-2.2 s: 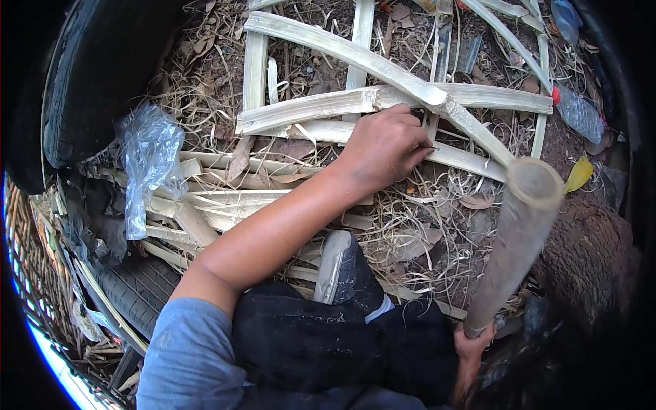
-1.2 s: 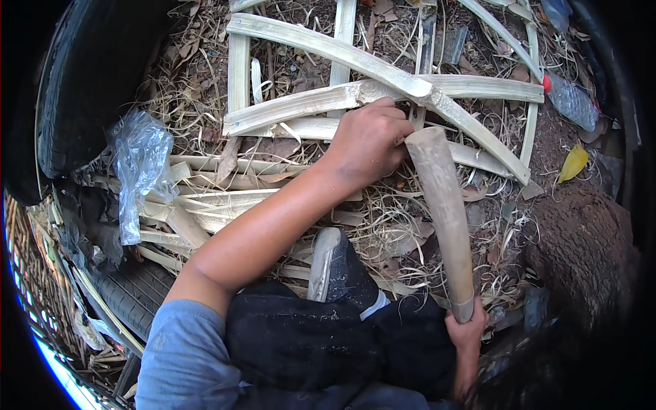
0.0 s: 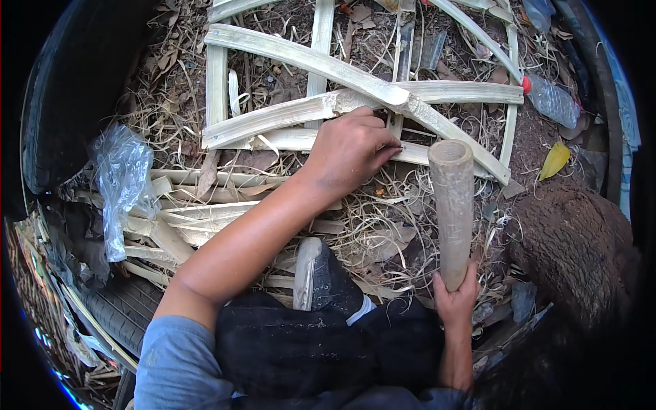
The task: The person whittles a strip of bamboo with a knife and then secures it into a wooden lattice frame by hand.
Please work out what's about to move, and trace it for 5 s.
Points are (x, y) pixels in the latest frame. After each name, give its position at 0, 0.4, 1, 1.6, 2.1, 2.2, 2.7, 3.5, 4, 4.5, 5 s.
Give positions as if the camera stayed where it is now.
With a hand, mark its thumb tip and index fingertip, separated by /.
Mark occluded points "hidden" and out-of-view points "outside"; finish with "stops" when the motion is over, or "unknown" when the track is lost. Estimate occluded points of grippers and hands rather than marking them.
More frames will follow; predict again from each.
thick bamboo tube mallet: (454, 213) (446, 211) (442, 208) (442, 211) (475, 210) (457, 211) (423, 210) (454, 222) (437, 215) (454, 214) (433, 213)
left hand: (390, 152)/(389, 144) (389, 152)/(389, 145) (389, 153)/(388, 146) (390, 154)/(388, 146) (390, 152)/(388, 145) (392, 152)/(390, 146) (382, 147)/(381, 140) (385, 149)/(391, 131) (388, 146)/(378, 112) stops
right hand: (434, 274)/(457, 255) (436, 274)/(458, 255) (435, 275)/(456, 255) (439, 277)/(460, 257) (444, 277)/(467, 258) (439, 274)/(462, 254) (431, 306)/(450, 287) (440, 307)/(452, 297) stops

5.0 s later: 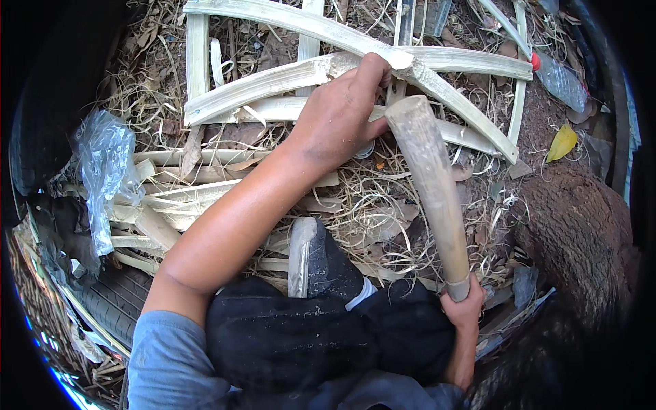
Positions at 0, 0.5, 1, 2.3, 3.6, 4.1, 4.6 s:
thick bamboo tube mallet: (436, 191) (443, 195) (464, 190) (479, 196) (451, 190) (451, 198) (473, 196)

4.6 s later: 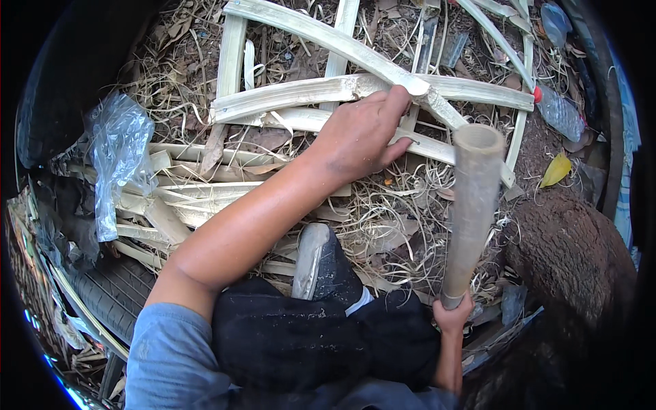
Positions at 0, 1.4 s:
thick bamboo tube mallet: (469, 215) (505, 249)

